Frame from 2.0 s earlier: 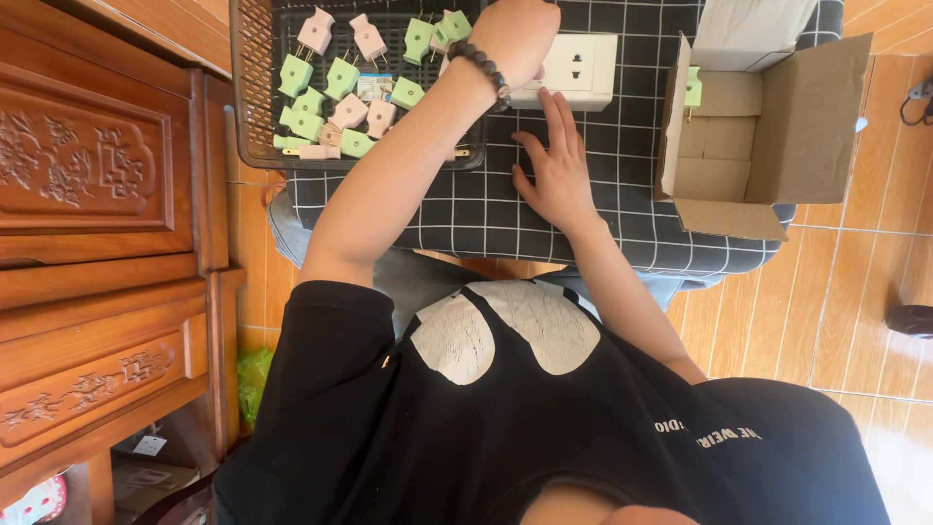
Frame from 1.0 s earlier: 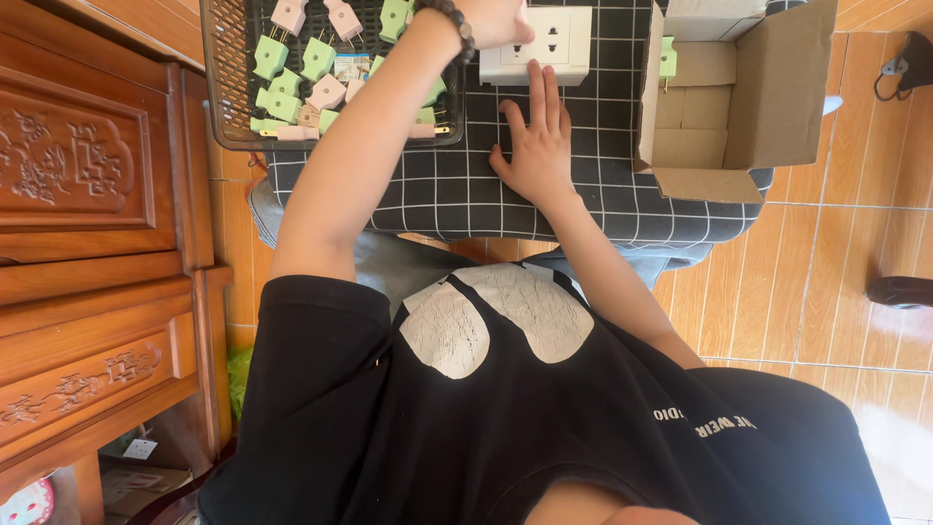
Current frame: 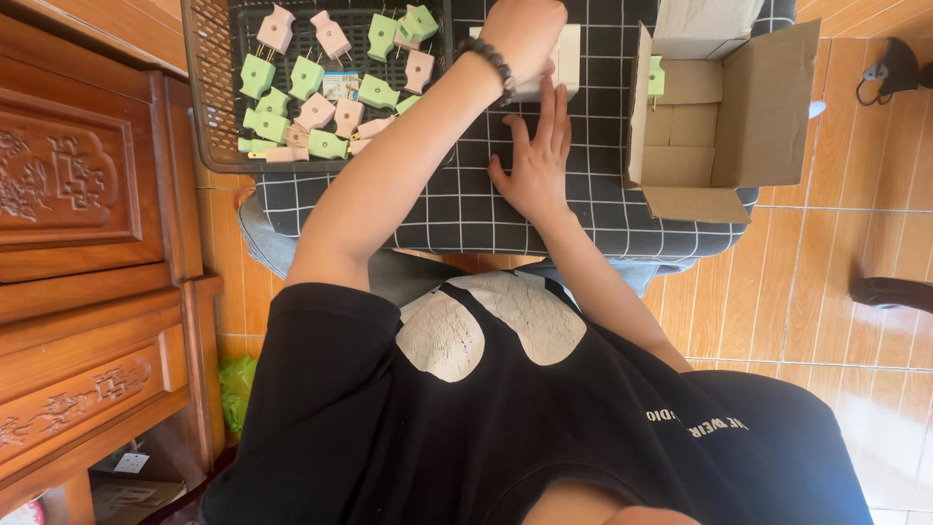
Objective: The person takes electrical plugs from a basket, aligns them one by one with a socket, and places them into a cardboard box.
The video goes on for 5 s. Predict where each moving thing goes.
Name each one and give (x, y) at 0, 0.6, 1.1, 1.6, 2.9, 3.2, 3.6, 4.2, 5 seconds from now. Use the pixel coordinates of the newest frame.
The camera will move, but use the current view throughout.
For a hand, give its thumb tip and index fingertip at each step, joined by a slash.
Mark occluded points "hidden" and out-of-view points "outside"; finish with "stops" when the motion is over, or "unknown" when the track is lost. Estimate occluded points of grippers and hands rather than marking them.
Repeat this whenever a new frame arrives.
pink electrical plug: (545, 67) (526, 93) (607, 166) (694, 70) (671, 97) (671, 97) (671, 97) (671, 97) hidden
green electrical plug: (417, 23) (417, 23) (417, 23) (417, 23) (417, 23) (417, 23) (417, 23) (461, 2) (575, 117)
left hand: (542, 58)/(539, 55) (532, 109)/(535, 68) (527, 228)/(520, 165) (531, 240)/(545, 234) (397, 75)/(406, 66) (433, 91)/(399, 89) (404, 79)/(388, 61) (446, 12)/(421, 22) (551, 112)/(557, 54)
right hand: (498, 161)/(505, 130) (512, 161)/(540, 114) (593, 165)/(593, 162) (687, 77)/(697, 81) (501, 237)/(494, 235) (499, 236)/(492, 236) (497, 238)/(495, 240) (508, 200)/(510, 193) (561, 157)/(606, 102)

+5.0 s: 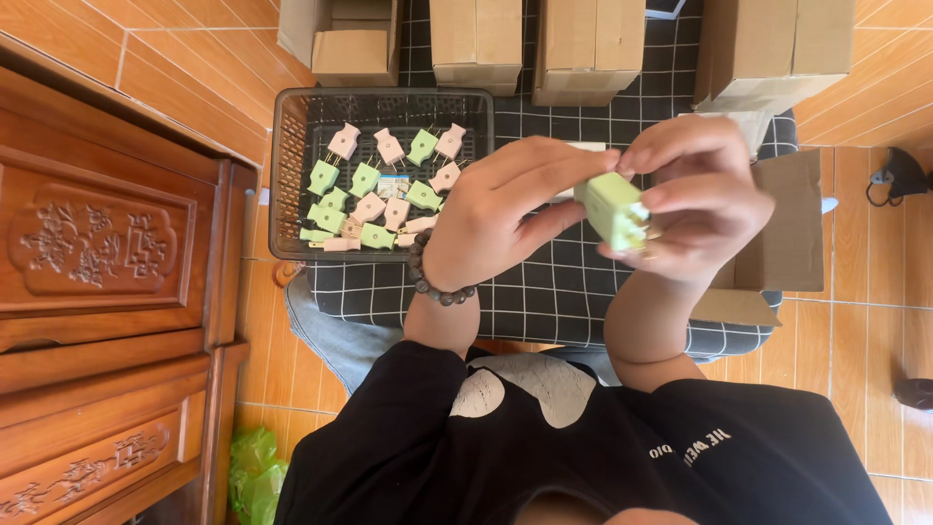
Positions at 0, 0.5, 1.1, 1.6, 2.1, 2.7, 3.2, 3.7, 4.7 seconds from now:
green electrical plug: (614, 209) (613, 194) (605, 175) (633, 161) (637, 176) (609, 164) (611, 182) (611, 172) (622, 170)
left hand: (592, 204)/(601, 162) (577, 237)/(576, 177) (578, 184)/(580, 134) (606, 216)/(615, 121) (610, 196)/(613, 136) (588, 186)/(580, 141) (601, 231)/(584, 164) (603, 212)/(582, 156) (600, 208)/(593, 141)
right hand: (602, 240)/(640, 198) (629, 237)/(641, 164) (610, 214)/(631, 148) (633, 206)/(667, 133) (620, 197)/(621, 121) (644, 201)/(674, 121) (632, 203)/(629, 167) (629, 191)/(631, 167) (635, 197)/(650, 156)

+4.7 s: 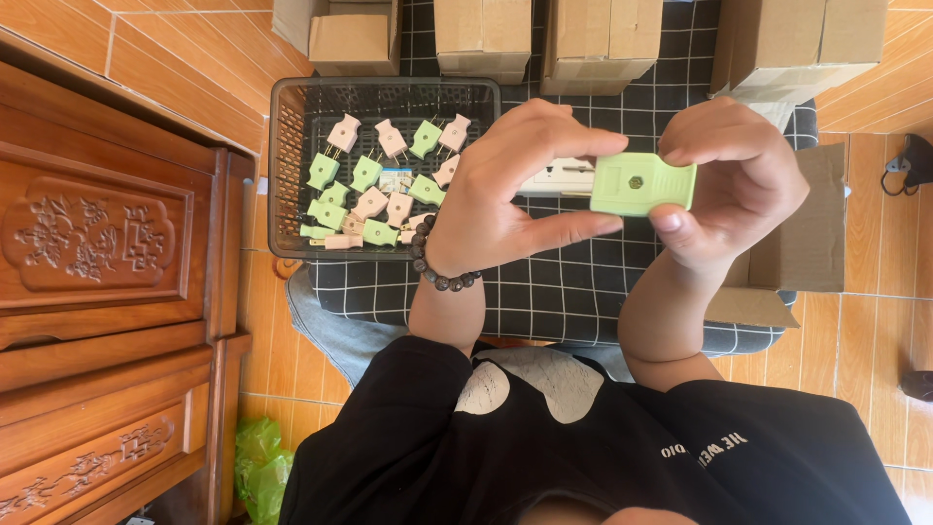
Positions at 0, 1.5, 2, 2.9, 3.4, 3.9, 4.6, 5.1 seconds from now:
green electrical plug: (641, 184) (640, 173) (639, 174) (612, 179) (618, 160) (604, 166) (618, 193) (614, 197)
left hand: (616, 224)/(611, 152) (591, 192)/(588, 159) (628, 210)/(636, 190) (650, 217)/(639, 153) (624, 213)/(635, 118) (647, 189)/(637, 124) (617, 213)/(619, 162) (631, 226)/(624, 175)
right hand: (654, 211)/(670, 164) (673, 179)/(659, 140) (667, 162)/(622, 105) (633, 165)/(619, 94) (670, 186)/(660, 145) (612, 229)/(659, 148) (639, 198)/(629, 143) (630, 170)/(627, 123)

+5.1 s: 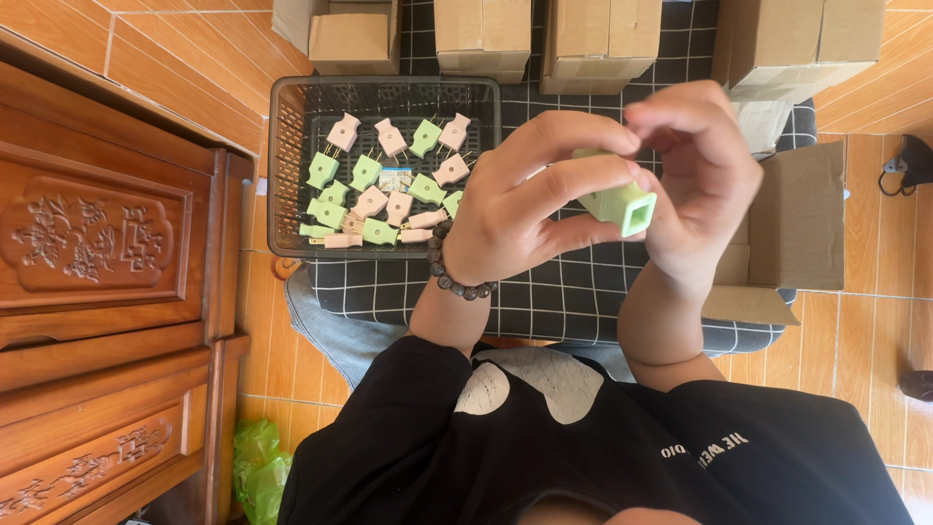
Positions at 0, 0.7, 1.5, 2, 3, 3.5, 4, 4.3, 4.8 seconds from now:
green electrical plug: (615, 195) (624, 202) (639, 239) (569, 182) hidden hidden (582, 141) (581, 151) (586, 138)
left hand: (633, 224)/(626, 173) (620, 265)/(611, 167) (611, 278)/(595, 202) (574, 213)/(571, 168) (550, 127)/(554, 140) (550, 160)/(539, 144) (573, 143)/(576, 141) (576, 138)/(579, 135) (588, 137)/(589, 140)
right hand: (631, 168)/(628, 122) (642, 247)/(644, 154) (677, 245)/(640, 200) (529, 248)/(526, 221) (528, 241)/(530, 215) (534, 243)/(543, 225) (533, 240)/(540, 221) (533, 238)/(538, 217) (554, 226)/(559, 213)

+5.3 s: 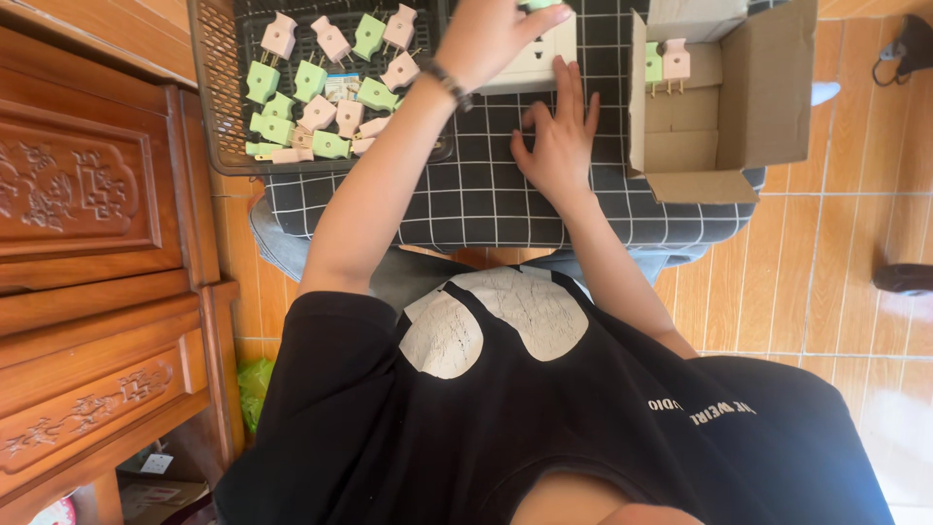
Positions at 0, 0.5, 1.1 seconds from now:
green electrical plug: (541, 4) (554, 153) (713, 49)
left hand: (562, 23)/(545, 4) (551, 180)/(559, 111) (539, 226)/(548, 207)
right hand: (517, 136)/(527, 132) (548, 171)/(565, 145) (706, 56)/(730, 65)

